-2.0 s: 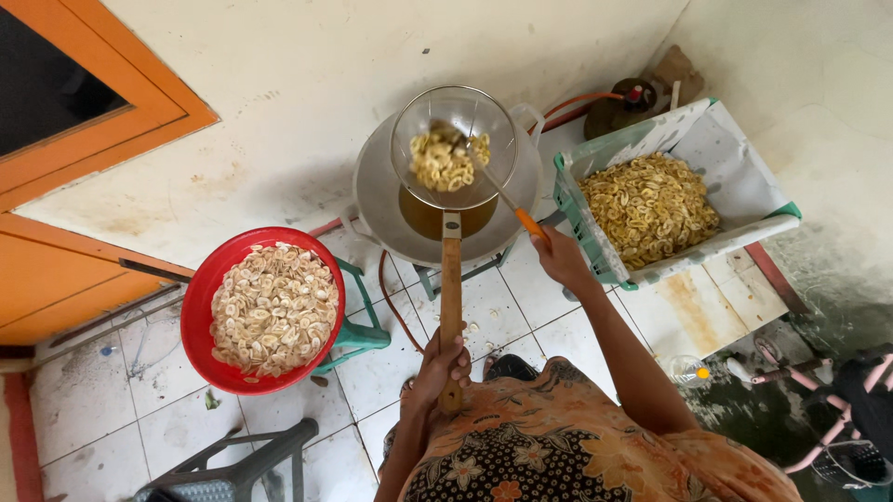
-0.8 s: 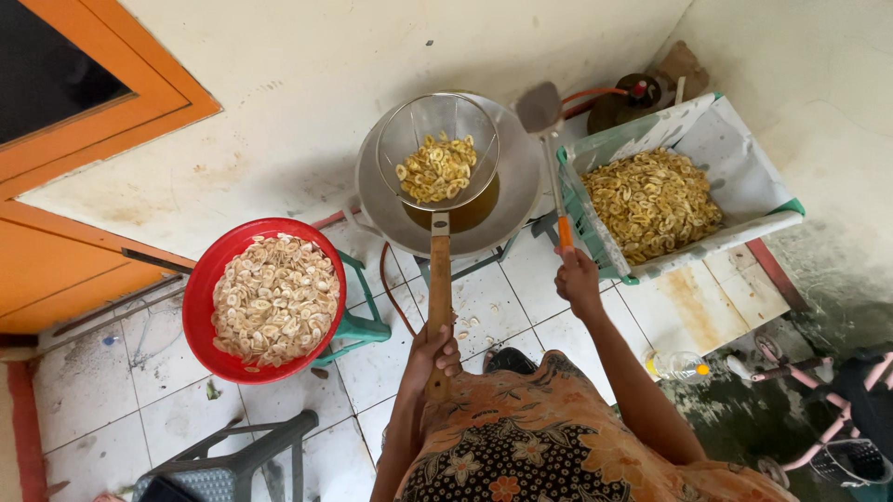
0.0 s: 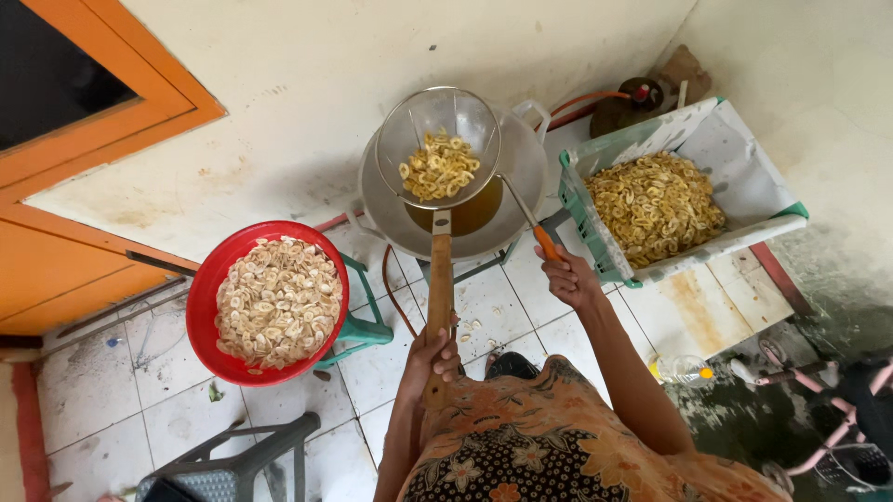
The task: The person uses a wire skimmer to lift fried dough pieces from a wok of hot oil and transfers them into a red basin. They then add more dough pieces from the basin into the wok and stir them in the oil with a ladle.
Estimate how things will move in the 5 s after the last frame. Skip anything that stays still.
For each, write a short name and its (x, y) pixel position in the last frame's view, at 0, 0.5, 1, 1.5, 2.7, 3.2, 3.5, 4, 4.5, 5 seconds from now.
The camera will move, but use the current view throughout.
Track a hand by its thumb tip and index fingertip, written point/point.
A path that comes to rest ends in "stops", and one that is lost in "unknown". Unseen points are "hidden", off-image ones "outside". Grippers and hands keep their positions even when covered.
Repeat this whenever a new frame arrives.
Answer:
wire skimmer with wooden handle: (441, 220) (438, 223) (435, 223) (445, 221) (416, 235) (397, 222) (399, 229) (383, 223) (390, 217) (407, 229)
metal spatula with orange handle: (522, 206) (522, 206) (530, 211) (526, 205) (519, 217) (498, 255) (494, 255) (509, 275) (529, 277) (521, 272)
batch of golden fried slices: (440, 166) (436, 172) (433, 172) (444, 171) (427, 188) (415, 172) (418, 180) (402, 164) (413, 142) (429, 169)
left hand: (445, 330)/(457, 317) (440, 329)/(452, 317) (438, 330)/(448, 318) (443, 327)/(452, 318) (401, 330)/(410, 323) (376, 313)/(386, 310) (372, 318)/(383, 315) (348, 322)/(365, 318) (361, 317)/(362, 322) (371, 319)/(378, 314)
right hand: (557, 245)/(535, 246) (550, 244)/(529, 245) (551, 245)/(532, 245) (545, 249)/(528, 253) (524, 287)/(538, 282) (501, 335)/(516, 329) (487, 347)/(501, 338) (489, 359)/(503, 352) (504, 365)/(514, 358) (498, 357)/(509, 349)

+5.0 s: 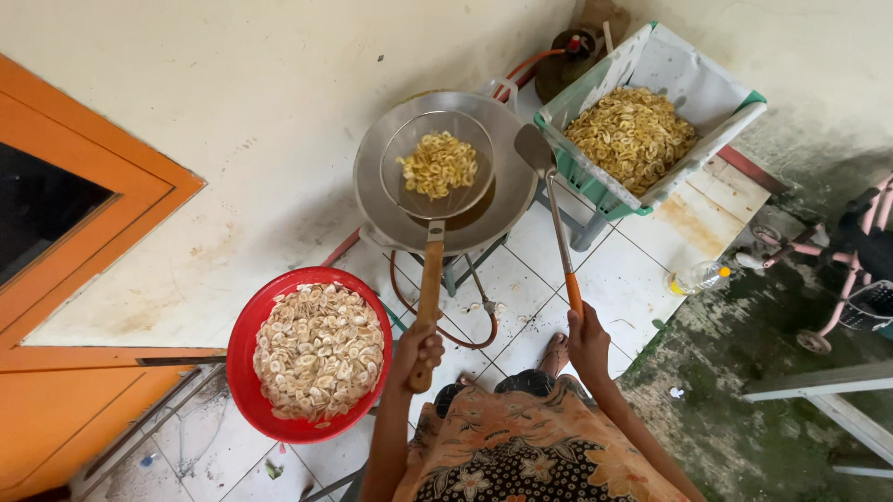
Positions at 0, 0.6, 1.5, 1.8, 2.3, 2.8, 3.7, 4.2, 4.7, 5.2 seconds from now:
wire skimmer with wooden handle: (435, 229) (413, 219) (513, 161) (599, 118) (628, 112) (647, 100) (587, 141) (453, 275) (370, 336) (321, 339)
metal spatula with orange handle: (558, 229) (556, 219) (692, 216) (743, 188) (759, 174) (743, 163) (689, 140) (536, 203) (390, 292) (374, 295)
batch of golden fried slices: (440, 165) (412, 153) (529, 90) (627, 46) (680, 75) (705, 75) hidden hidden hidden hidden
left hand: (434, 325)/(437, 318) (430, 319)/(424, 315) (516, 271)/(515, 268) (589, 217)/(586, 216) (618, 202)/(602, 196) (632, 206)/(617, 189) (601, 246)/(593, 241) (520, 351)/(512, 364) (439, 397)/(434, 410) (389, 438)/(400, 412)
right hand: (568, 312)/(573, 303) (566, 307)/(570, 298) (682, 295)/(677, 292) (726, 263)/(722, 260) (747, 240)/(743, 241) (736, 224)/(731, 226) (700, 184)/(707, 190) (589, 261)/(592, 252) (434, 326)/(427, 297) (419, 324)/(406, 329)

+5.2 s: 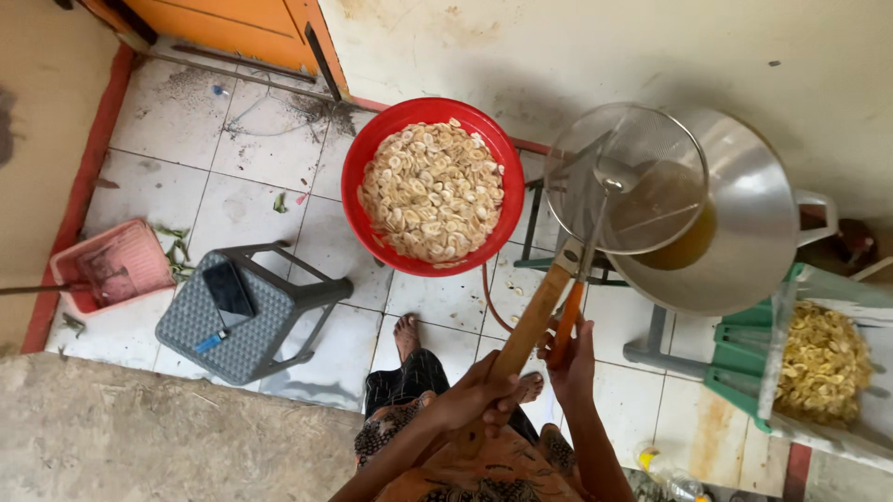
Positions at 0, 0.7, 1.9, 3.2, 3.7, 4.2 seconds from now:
wire skimmer with wooden handle: (571, 254) (465, 237) (399, 211) (377, 200) (387, 199) (397, 198)
metal spatula with orange handle: (587, 261) (470, 242) (384, 219) (362, 208) (372, 205) (383, 203)
handful of pale raw slices: hidden hidden hidden (442, 273) (462, 251) (476, 250)
left hand: (527, 378)/(540, 368) (435, 368)/(425, 373) (348, 352)/(357, 335) (341, 330)/(341, 319) unknown
right hand: (591, 322)/(566, 306) (460, 290)/(464, 310) (467, 229)/(512, 216) (433, 284)/(433, 265) (458, 240)/(477, 230) (480, 235)/(482, 242)

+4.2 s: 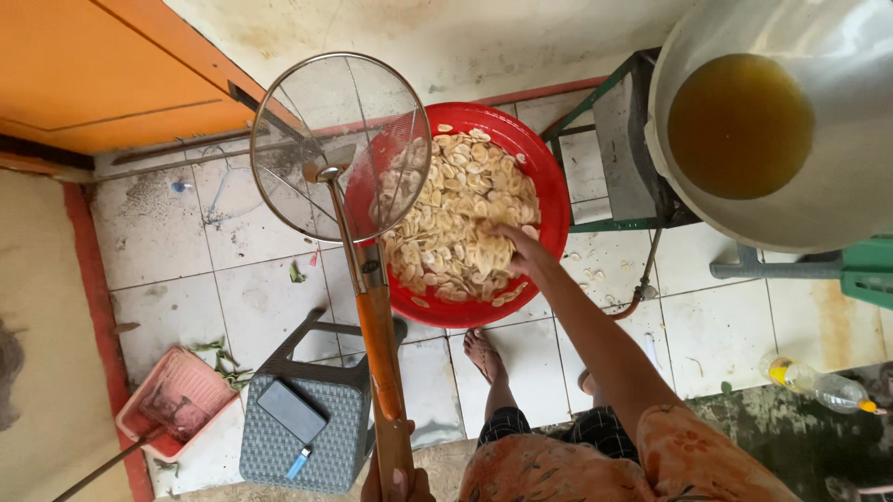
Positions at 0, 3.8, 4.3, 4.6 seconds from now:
wire skimmer with wooden handle: (368, 259) (600, 246) (801, 304) (818, 326)
metal spatula with orange handle: (356, 276) (584, 263) (807, 320) (806, 329)
handful of pale raw slices: (490, 248) (814, 152) stops
left hand: (397, 463)/(392, 424) (537, 491)/(544, 442) (694, 494)/(674, 488) outside/(693, 496)
right hand: (486, 232)/(491, 231) (764, 395)/(770, 373) (756, 419)/(746, 478) (748, 398)/(735, 384)

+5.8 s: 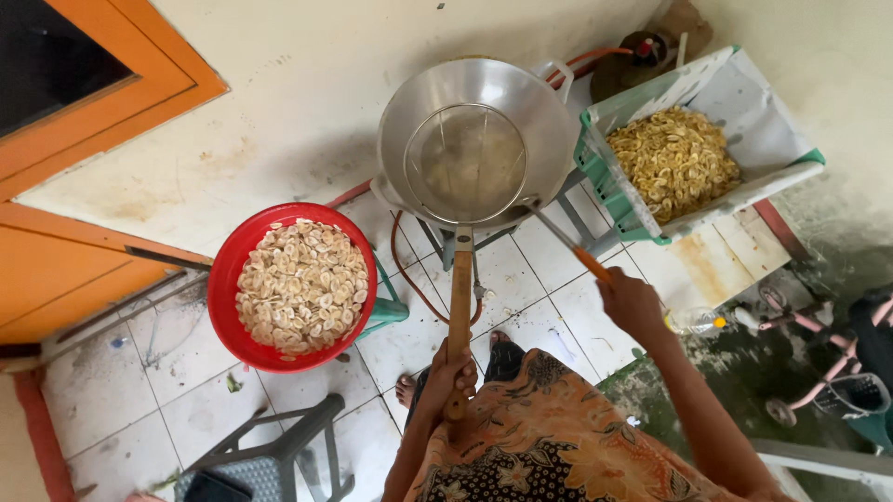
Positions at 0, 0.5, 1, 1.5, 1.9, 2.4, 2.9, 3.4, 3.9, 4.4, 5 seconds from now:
wire skimmer with wooden handle: (463, 236) (475, 225) (475, 224) (468, 232) (437, 227) (305, 253) (299, 252) (295, 257) (293, 259) (290, 259) (296, 249)
metal spatula with orange handle: (557, 231) (521, 214) (548, 207) (535, 237) (499, 212) (520, 177) (529, 243) (491, 208) (516, 190) (503, 249) (482, 176)
handful of pale raw slices: (472, 160) (465, 153) (472, 155) (466, 159) (462, 150) (470, 163) (460, 157) (456, 160) (445, 169) (448, 169) (463, 150)
left hand: (472, 352)/(468, 352) (496, 332)/(492, 328) (486, 332)/(486, 325) (459, 341)/(457, 336) (439, 350)/(445, 331) (351, 344)/(353, 338) (321, 326)/(324, 333) (315, 335)/(336, 341) (325, 338)/(334, 339) (308, 344)/(332, 338) (317, 333)/(337, 332)
right hand: (599, 283)/(609, 282) (539, 246)/(547, 244) (572, 258)/(569, 264) (572, 281)/(579, 276) (518, 250)/(524, 256) (559, 210)/(556, 227) (567, 287)/(576, 287) (504, 246)/(516, 251) (546, 235)/(560, 242) (521, 293)/(536, 296) (498, 211)/(506, 218)

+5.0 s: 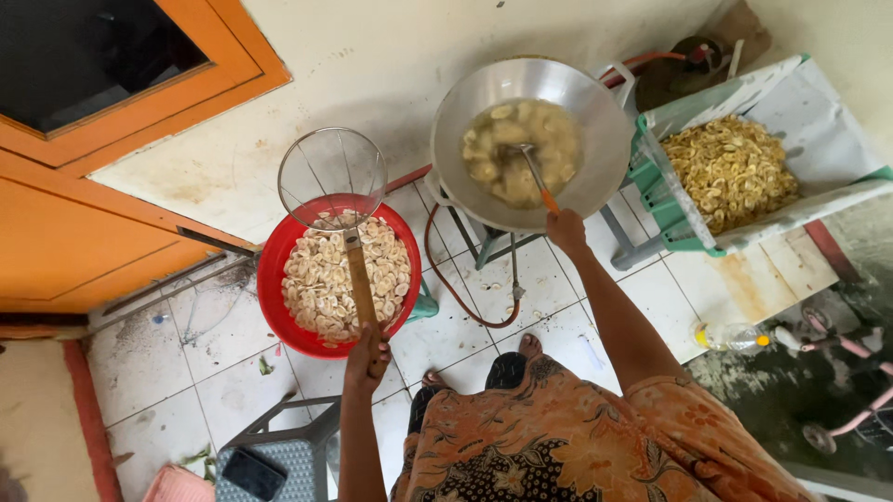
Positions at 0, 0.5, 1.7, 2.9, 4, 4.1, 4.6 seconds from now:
wire skimmer with wooden handle: (352, 238) (351, 233) (353, 234) (359, 238) (367, 252) stops
metal spatula with orange handle: (536, 177) (586, 193) (551, 158) (550, 173) (554, 196) (549, 187) (605, 189)
handful of pale raw slices: (520, 149) (525, 160) (522, 158) (533, 155) (529, 150) (524, 151) (533, 165)
left hand: (367, 322)/(385, 322) (362, 320)/(382, 319) (367, 320)/(382, 325) (380, 342)/(375, 350) (400, 363)/(395, 366) (401, 362)/(397, 367) (399, 368)/(400, 373)
right hand: (550, 213)/(557, 220) (626, 239)/(635, 249) (573, 179)/(567, 198) (578, 210)/(576, 221) (577, 236)/(584, 242) (572, 225)/(578, 231) (646, 235)/(648, 242)

